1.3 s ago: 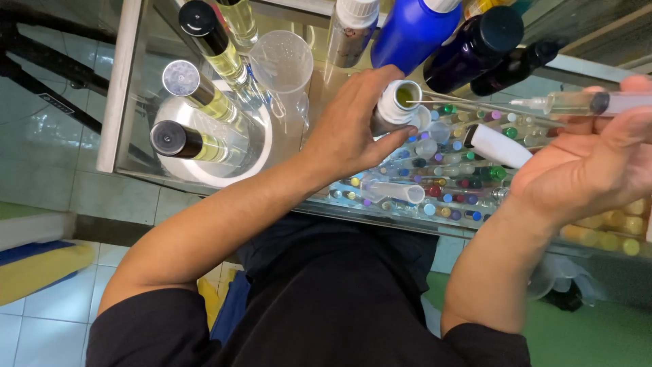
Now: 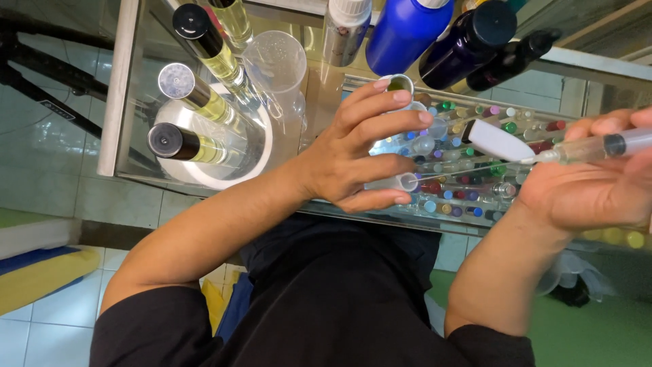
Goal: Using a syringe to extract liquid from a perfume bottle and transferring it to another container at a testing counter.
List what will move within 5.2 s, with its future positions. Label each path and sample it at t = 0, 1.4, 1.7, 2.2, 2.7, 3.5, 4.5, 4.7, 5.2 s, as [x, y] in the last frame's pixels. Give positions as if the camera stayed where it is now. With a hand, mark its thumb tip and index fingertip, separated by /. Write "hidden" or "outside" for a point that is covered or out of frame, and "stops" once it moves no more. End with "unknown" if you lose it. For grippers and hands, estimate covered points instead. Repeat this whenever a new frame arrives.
plastic syringe with long needle: [609, 146] [599, 120] [598, 118] [601, 116] [609, 114] [608, 107] [602, 112] stops
narrow plastic graduated cylinder: [390, 182] [391, 163] stops
left hand: [408, 199]/[410, 169] [409, 180]/[398, 157] [412, 179]/[398, 156] [412, 179]/[400, 155] [411, 178]/[402, 154] [412, 177]/[403, 152] [414, 174]/[403, 152] stops
right hand: outside/[643, 124] outside/[642, 103] outside/[640, 100] outside/[650, 96] outside [648, 106]/outside [637, 109]/outside [638, 108]/outside [641, 111]/outside

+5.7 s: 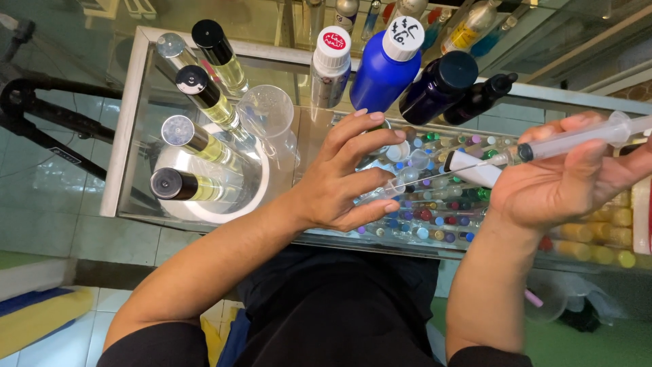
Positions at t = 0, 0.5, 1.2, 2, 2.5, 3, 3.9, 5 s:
plastic syringe with long needle: [565, 142] [564, 142] [565, 145] [572, 151] [577, 170] [537, 181] [460, 200] [468, 212]
left hand: [397, 204]/[386, 185] [396, 205]/[385, 185] [397, 208]/[386, 188] [399, 211]/[386, 188] [399, 217]/[396, 187] [397, 207]/[393, 187] [394, 202]/[387, 185] [317, 136]/[278, 116]
right hand: [594, 141]/outside [591, 141]/[645, 126] [590, 141]/[643, 126] [612, 156]/[643, 136] [621, 176]/[609, 150] [506, 191]/[525, 160] [454, 197]/[456, 190] [363, 207]/[381, 189]

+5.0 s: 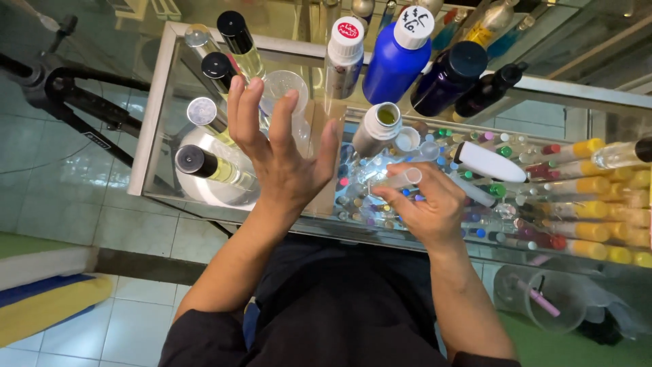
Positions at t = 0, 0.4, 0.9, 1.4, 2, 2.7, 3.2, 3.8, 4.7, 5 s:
narrow plastic graduated cylinder: [395, 181] [408, 179] [420, 161] [429, 157] [435, 154] stops
clear plastic measuring beaker: [286, 105] [318, 127] [354, 155] [361, 155] stops
left hand: [330, 117]/[295, 94] [338, 134]/[283, 95] [365, 165]/[352, 125] [366, 173]/[352, 128] stops
right hand: [373, 190]/[391, 172] [391, 188]/[405, 170] [402, 162]/[423, 146] [411, 152]/[422, 149] [423, 147]/[428, 150] stops

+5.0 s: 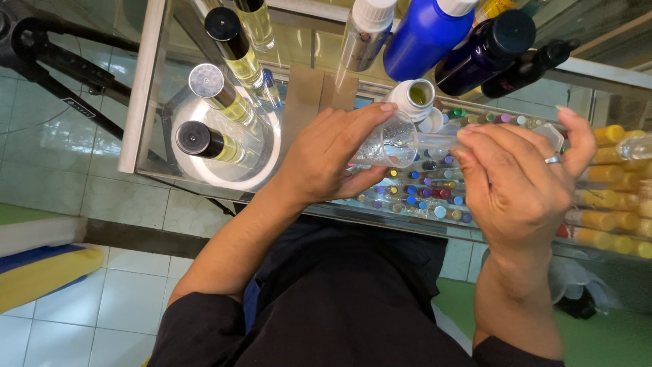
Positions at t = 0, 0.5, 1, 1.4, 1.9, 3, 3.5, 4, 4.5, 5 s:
narrow plastic graduated cylinder: [474, 142] [473, 142] [473, 142] [473, 142] [472, 142] [475, 142] [475, 146] [477, 149] [591, 127] [572, 102]
clear plastic measuring beaker: [387, 143] [387, 144] [387, 143] [387, 145] [387, 144] [388, 146] [387, 147] [386, 145] [355, 127] [337, 110]
left hand: [391, 162]/[384, 111] [391, 164]/[384, 111] [391, 164]/[385, 111] [391, 163]/[385, 111] [391, 163]/[385, 111] [391, 164]/[385, 112] [391, 164]/[384, 114] [393, 162]/[380, 115] [372, 142]/[343, 95] [358, 121]/[322, 76]
right hand: [455, 131]/[460, 134] [455, 130]/[460, 134] [455, 130]/[459, 136] [455, 131]/[458, 136] [453, 133]/[458, 137] [448, 127]/[453, 136] [456, 134]/[448, 144] [448, 138]/[445, 145] [607, 120]/[647, 98] [555, 100]/[591, 89]

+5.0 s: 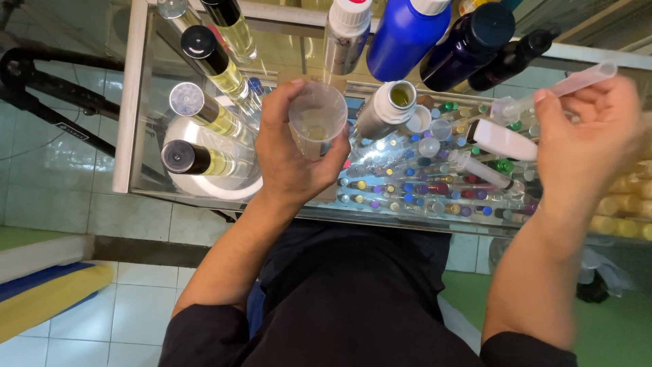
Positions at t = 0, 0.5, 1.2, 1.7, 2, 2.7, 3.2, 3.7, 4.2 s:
small aluminium perfume bottle: [386, 110] [386, 110] [386, 110] [400, 110] [403, 120] [412, 144] stops
clear plastic measuring beaker: [318, 117] [297, 107] stops
translucent inner bottle plug: [429, 147] [429, 147] [429, 147] [429, 147] [422, 169] [428, 137] [425, 133] stops
left hand: [342, 126]/[299, 86] [322, 111]/[266, 76] [368, 194]/[354, 182] [411, 136]/[396, 80] [410, 139]/[399, 92] [411, 166]/[423, 137] stops
right hand: [540, 90]/[574, 77] [532, 98]/[565, 87] [433, 169]/[447, 145] [424, 167]/[433, 147] [419, 174]/[422, 158] [417, 150]/[433, 130] [429, 128]/[423, 112] [420, 122]/[418, 115] [421, 122]/[419, 114]

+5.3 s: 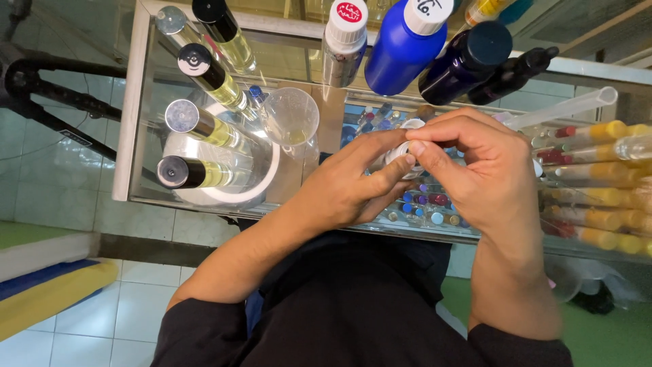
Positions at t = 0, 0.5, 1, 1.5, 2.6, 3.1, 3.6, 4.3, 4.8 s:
white screw cap: [413, 125] [413, 125] [420, 133] [423, 152] [415, 157] stops
left hand: [410, 182]/[412, 156] [411, 187]/[403, 149] [409, 186]/[403, 139] [410, 187]/[405, 141] [408, 185]/[404, 138] [405, 189]/[402, 141] stops
right hand: [414, 140]/[412, 134] [478, 123]/[481, 101] [424, 158]/[418, 139] [417, 172]/[439, 149] [416, 171]/[417, 155] [378, 175]/[422, 152] [401, 168]/[419, 160] [398, 175]/[418, 159] [389, 170]/[420, 166]

